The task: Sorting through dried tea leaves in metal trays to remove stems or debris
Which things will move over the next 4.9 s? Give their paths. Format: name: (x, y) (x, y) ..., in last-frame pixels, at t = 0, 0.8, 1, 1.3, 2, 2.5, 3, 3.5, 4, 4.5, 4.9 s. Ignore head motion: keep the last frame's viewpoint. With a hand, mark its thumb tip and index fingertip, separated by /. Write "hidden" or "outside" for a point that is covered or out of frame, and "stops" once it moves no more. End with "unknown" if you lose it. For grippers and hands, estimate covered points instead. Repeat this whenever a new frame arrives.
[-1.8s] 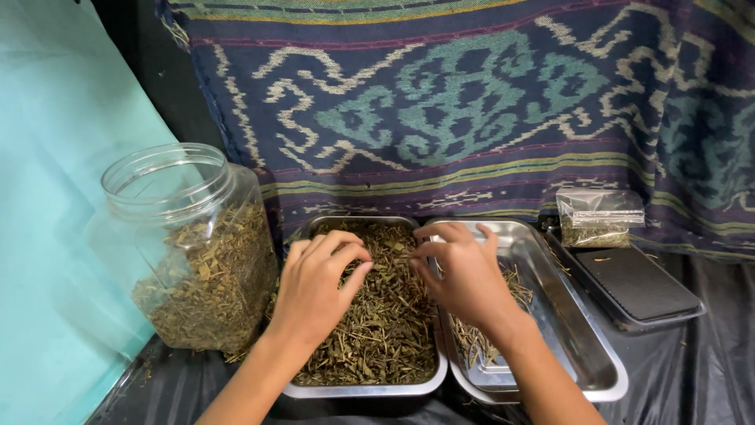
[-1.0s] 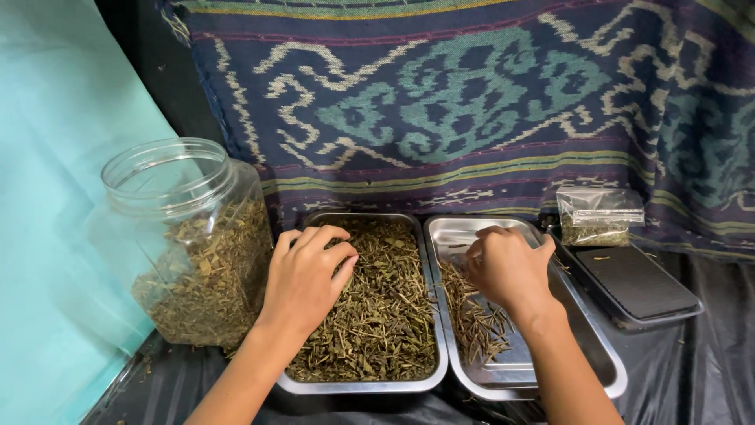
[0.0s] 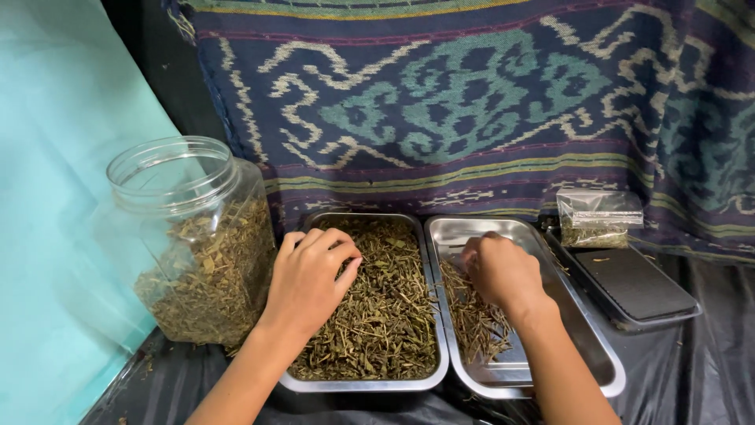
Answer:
left hand: (356, 258)/(355, 260) (359, 264)/(357, 266) (360, 264)/(358, 267) (358, 264)/(356, 266) (358, 264)/(356, 266) (357, 265)/(354, 268) (359, 265)/(355, 268) (377, 278)/(376, 274) (383, 282)/(382, 276) (377, 272)/(373, 275) (372, 273)/(370, 277)
right hand: (473, 266)/(468, 267) (422, 282)/(424, 281) (423, 281)/(424, 278) (425, 278)/(426, 276) (452, 269)/(447, 266) (435, 275)/(430, 270) (394, 303)/(390, 290) (396, 287)/(394, 279) (399, 287)/(399, 277) (413, 282)/(413, 278) (402, 287)/(402, 278)

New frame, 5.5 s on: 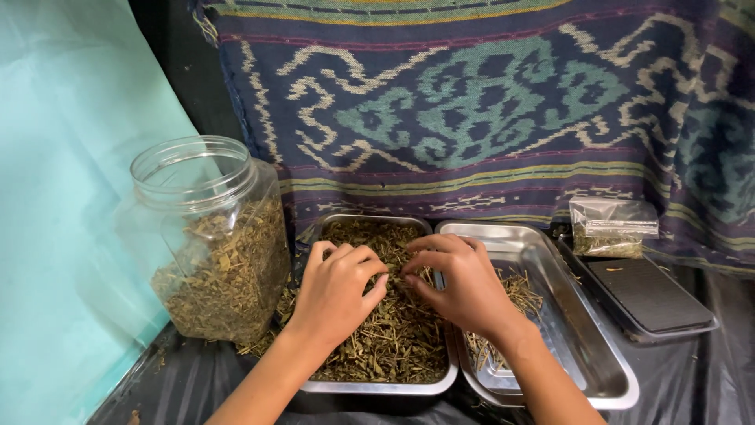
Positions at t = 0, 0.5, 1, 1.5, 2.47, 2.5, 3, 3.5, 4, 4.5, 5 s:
dark dried tea leaf: hidden (396, 270) (400, 270) (343, 193) hidden hidden hidden hidden hidden hidden hidden
left hand: (385, 273)/(382, 276) (392, 272)/(394, 271) (394, 274)/(397, 268) (334, 199)/(339, 192) (354, 260)/(371, 253) (354, 259)/(372, 258) (375, 284)/(377, 270) (381, 284)/(378, 270) (389, 281)/(392, 274) (389, 280)/(389, 270) (386, 288)/(382, 285)
right hand: (412, 281)/(409, 276) (405, 274)/(402, 266) (410, 271)/(406, 271) (419, 264)/(421, 261) (418, 274)/(418, 273) (417, 274)/(418, 273) (416, 279)/(415, 276) (403, 301)/(409, 292) (403, 287)/(401, 281) (408, 278)/(408, 275) (405, 297)/(408, 286)

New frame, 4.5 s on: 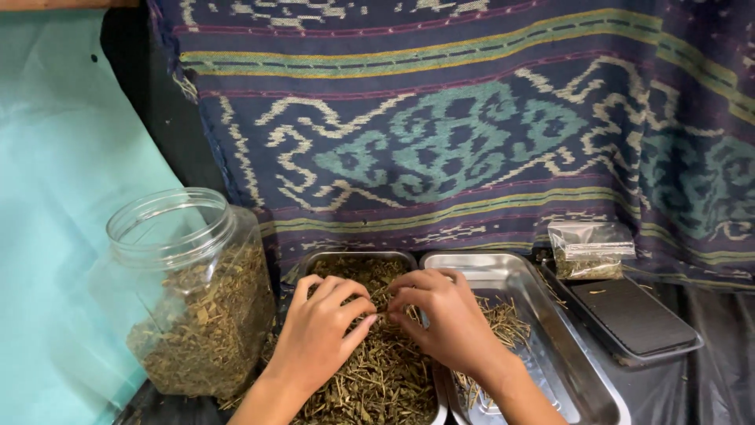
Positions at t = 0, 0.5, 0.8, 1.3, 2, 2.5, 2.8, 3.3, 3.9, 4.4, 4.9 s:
left hand: (373, 321)/(372, 310) (371, 328)/(367, 325) (373, 325)/(371, 321) (360, 314)/(358, 314) (357, 310)/(355, 311) (352, 308)/(351, 303) (349, 305)/(347, 306) (354, 313)/(354, 312) (384, 326)/(373, 309) (347, 302)/(344, 304) (370, 328)/(367, 314)
right hand: (391, 318)/(391, 314) (390, 337)/(392, 326) (393, 323)/(394, 320) (401, 316)/(404, 313) (407, 315)/(406, 312) (438, 302)/(446, 298) (442, 305)/(447, 302) (406, 322)/(400, 321) (388, 312)/(387, 308) (440, 303)/(444, 301) (391, 345)/(387, 333)

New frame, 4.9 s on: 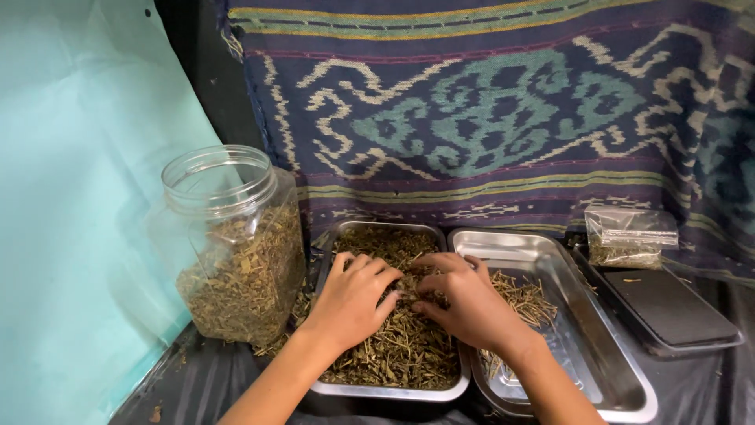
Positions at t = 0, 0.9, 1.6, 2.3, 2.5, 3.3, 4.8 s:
left hand: (399, 292)/(396, 279) (401, 282)/(402, 280) (408, 287)/(409, 275) (277, 174)/(277, 180) (197, 154)/(200, 156) (379, 273)/(377, 267) (394, 286)/(392, 287)
right hand: (419, 309)/(416, 298) (418, 295)/(414, 282) (423, 286)/(423, 285) (417, 288)/(421, 283) (417, 288)/(418, 287) (422, 288)/(422, 284) (417, 295)/(417, 284)

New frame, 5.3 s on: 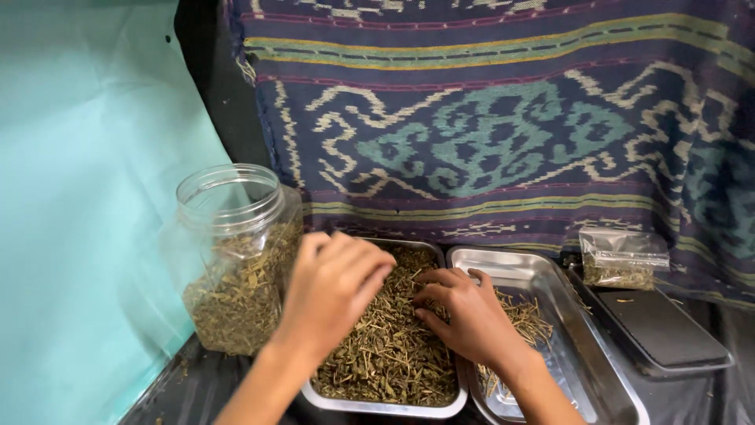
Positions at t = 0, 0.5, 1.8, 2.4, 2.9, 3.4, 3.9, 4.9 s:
left hand: (387, 268)/(393, 256) (256, 183)/(267, 177) (396, 312)/(394, 303) (413, 323)/(408, 307) (412, 316)/(409, 308) (397, 288)/(402, 288) (394, 288)/(397, 289) (396, 291)/(395, 290)
right hand: (417, 313)/(416, 303) (417, 317)/(416, 308) (415, 328)/(421, 314) (423, 313)/(422, 309) (428, 308)/(427, 304) (439, 295)/(442, 296) (451, 288)/(454, 287) (461, 300)/(454, 288)

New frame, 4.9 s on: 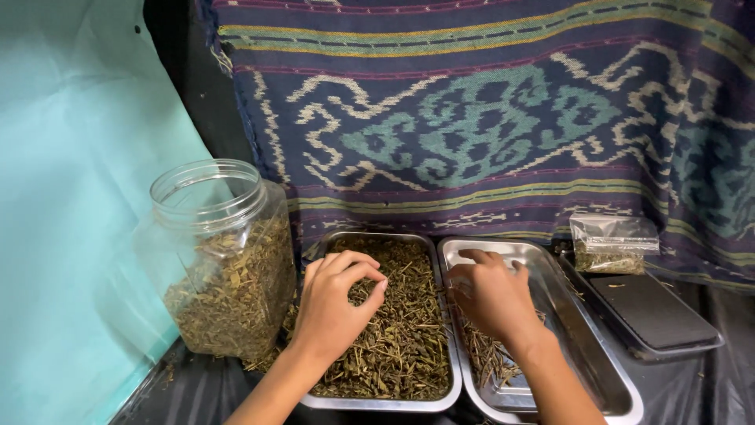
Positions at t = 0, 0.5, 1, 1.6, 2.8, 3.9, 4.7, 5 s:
yellow-green dried tea leaf: hidden hidden hidden hidden hidden hidden (401, 291) (387, 255)
left hand: (384, 284)/(384, 284) (387, 288)/(387, 288) (387, 286)/(386, 284) (401, 293)/(402, 287) (378, 287)/(378, 284) (385, 294)/(383, 289) (393, 299)/(392, 291) (375, 268)/(375, 258)
right hand: (452, 291)/(444, 280) (440, 294)/(435, 295) (484, 265)/(483, 262) (409, 301)/(408, 298) (422, 330)/(425, 320) (410, 308)/(400, 294) (410, 293)/(408, 285) (415, 298)/(412, 290)

